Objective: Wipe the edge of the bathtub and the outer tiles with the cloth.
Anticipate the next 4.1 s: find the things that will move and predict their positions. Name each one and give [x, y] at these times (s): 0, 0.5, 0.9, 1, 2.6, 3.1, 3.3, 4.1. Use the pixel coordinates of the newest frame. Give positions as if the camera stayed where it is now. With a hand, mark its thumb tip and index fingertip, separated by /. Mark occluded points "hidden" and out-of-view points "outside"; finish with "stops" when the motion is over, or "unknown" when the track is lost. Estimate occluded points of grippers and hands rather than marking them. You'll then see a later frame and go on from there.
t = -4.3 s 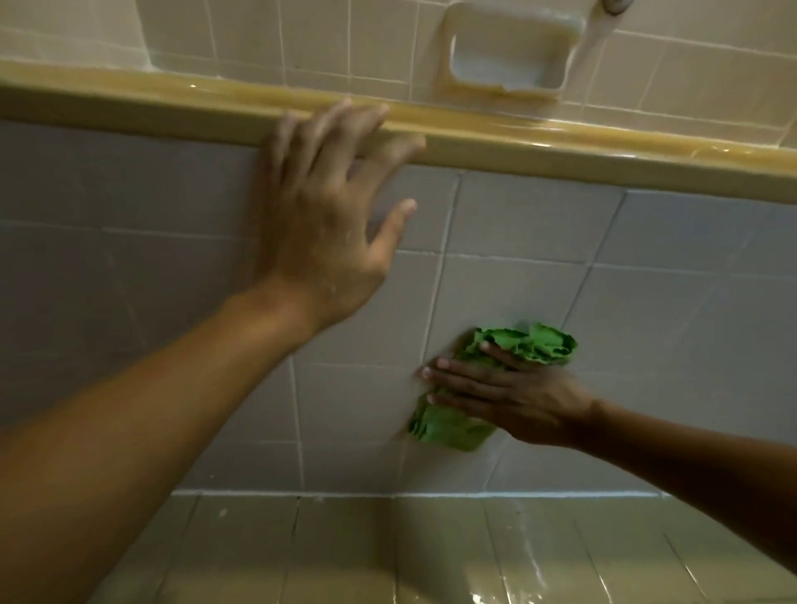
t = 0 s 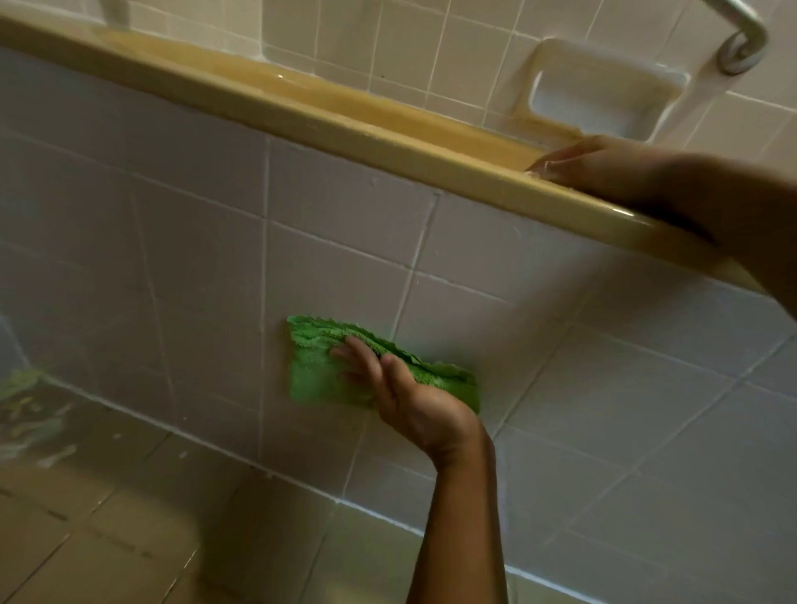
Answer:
green cloth: [361, 364] [362, 345] [363, 330] [363, 327] hidden hidden hidden [409, 253]

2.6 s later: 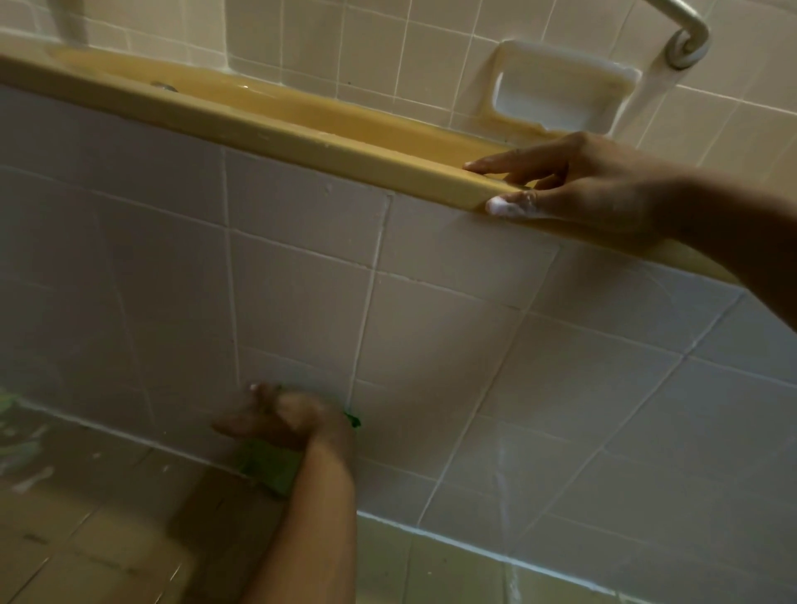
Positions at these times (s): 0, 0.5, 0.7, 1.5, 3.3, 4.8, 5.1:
green cloth: hidden hidden hidden [369, 253] [209, 270] [166, 277] [169, 365]
right hand: [495, 192]/[458, 150] [499, 189]/[461, 152] [491, 191]/[458, 152] [507, 207]/[473, 159] [305, 149]/[282, 110] [184, 160]/[167, 125] [164, 127]/[152, 83]

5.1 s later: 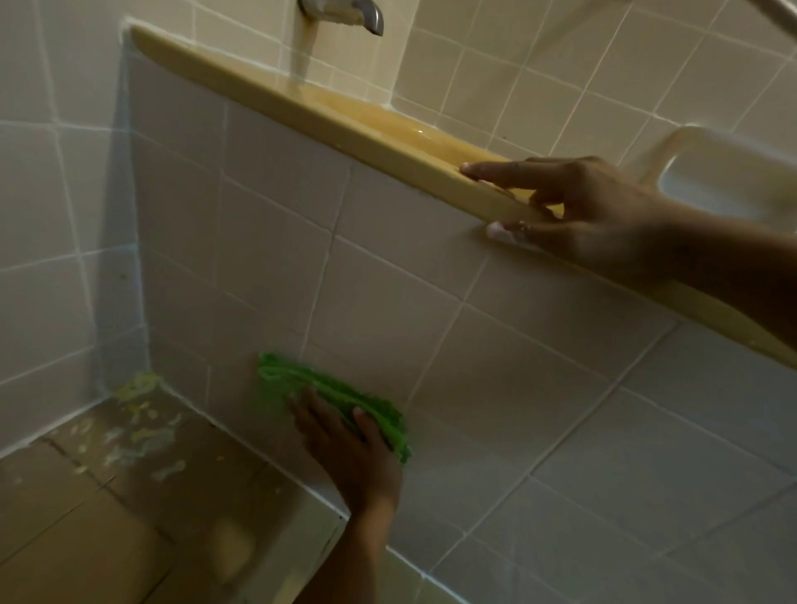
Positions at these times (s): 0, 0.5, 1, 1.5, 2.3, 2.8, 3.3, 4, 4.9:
green cloth: [329, 401] [297, 441] [303, 302] [345, 282] [249, 399] [183, 340] [175, 156] [307, 222] [167, 151]
left hand: [352, 407]/[309, 389] [299, 431]/[282, 437] [341, 300]/[283, 286] [387, 336]/[347, 272] [274, 387]/[228, 387] [199, 323]/[165, 323] [227, 179]/[174, 133] [336, 269]/[317, 207] [205, 163]/[159, 121]
right hand: [489, 218]/[459, 162] [456, 209]/[429, 145] [421, 190]/[399, 132] [411, 184]/[388, 130] [348, 147]/[325, 98] [325, 136]/[303, 85] [309, 127]/[284, 80] [361, 111]/[313, 104] [339, 103]/[308, 97]

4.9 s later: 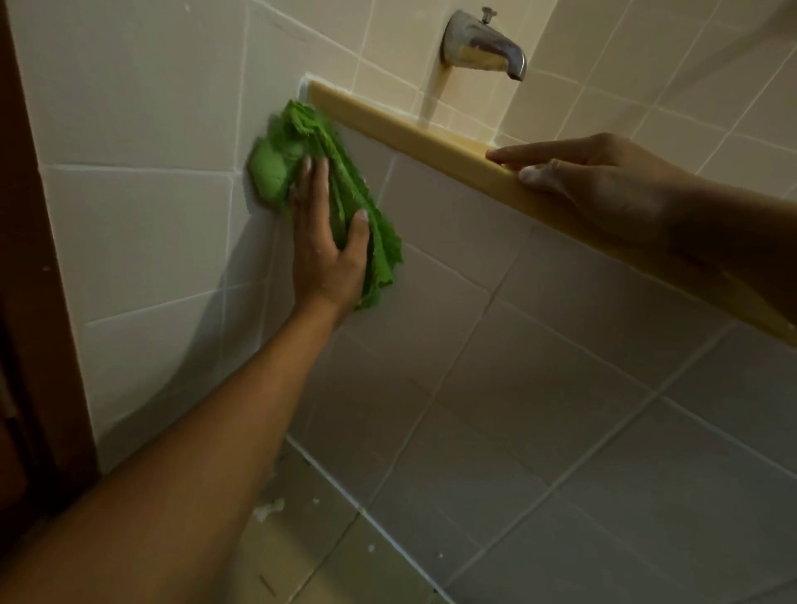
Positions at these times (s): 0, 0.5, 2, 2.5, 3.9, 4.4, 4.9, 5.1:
green cloth: [324, 199] [305, 376] [343, 571] outside hidden hidden hidden hidden
left hand: [359, 212]/[318, 170] [316, 370]/[281, 354] [339, 551]/[360, 520] outside unknown
right hand: [526, 161]/[489, 154] [527, 160]/[492, 151] outside/[486, 520] outside unknown

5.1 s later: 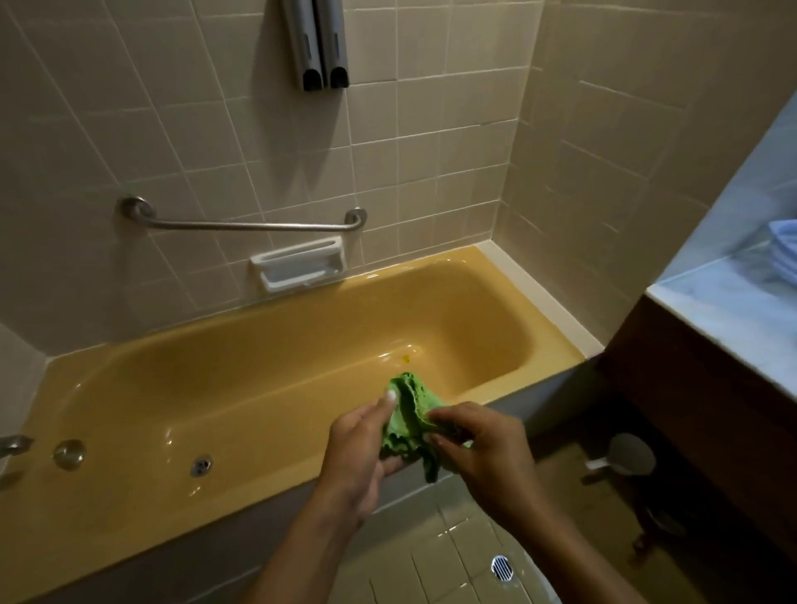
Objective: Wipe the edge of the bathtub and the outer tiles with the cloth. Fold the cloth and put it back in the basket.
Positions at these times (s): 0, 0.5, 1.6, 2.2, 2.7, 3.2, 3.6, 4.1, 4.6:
green cloth: [412, 423] [471, 415] [674, 414] [723, 320] outside outside [787, 296] [763, 302] [789, 283]
left hand: [395, 399]/[411, 404] [453, 401]/[460, 394] [655, 408]/[660, 393] [705, 312]/[712, 301] [781, 311]/[778, 300] [789, 289]/[793, 269] [771, 287]/[780, 267] [748, 289]/[756, 289] [766, 258]/[775, 256]
right hand: [433, 437]/[425, 415] [497, 432]/[487, 404] [725, 452]/[710, 412] [765, 329]/[755, 321] outside outside outside [769, 293]/[777, 298] outside

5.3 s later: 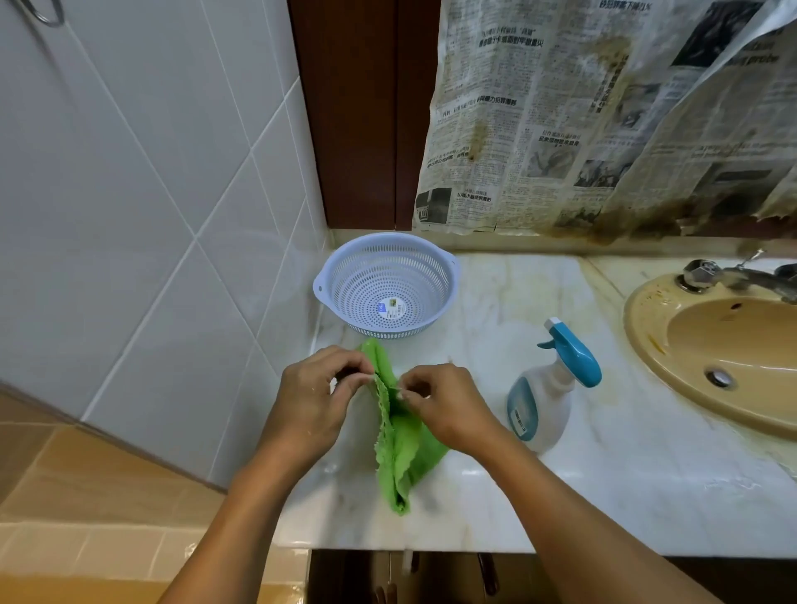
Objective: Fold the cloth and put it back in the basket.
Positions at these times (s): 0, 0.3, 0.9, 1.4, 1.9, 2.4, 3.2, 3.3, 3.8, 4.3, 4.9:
green cloth: [401, 430] [423, 414] [502, 450] [714, 598] [654, 574] outside outside outside outside outside outside
left hand: [367, 374]/[372, 374] [362, 435]/[369, 434] [444, 344]/[471, 351] [590, 432]/[589, 443] [361, 471]/[365, 477] [430, 509]/[416, 483] [396, 508]/[410, 538] [382, 498]/[417, 510] [397, 514]/[452, 537] outside outside
right hand: [400, 392]/[396, 394] [434, 356]/[423, 356] [572, 331]/[574, 342] [778, 462]/outside outside outside outside outside outside outside outside/[786, 564]

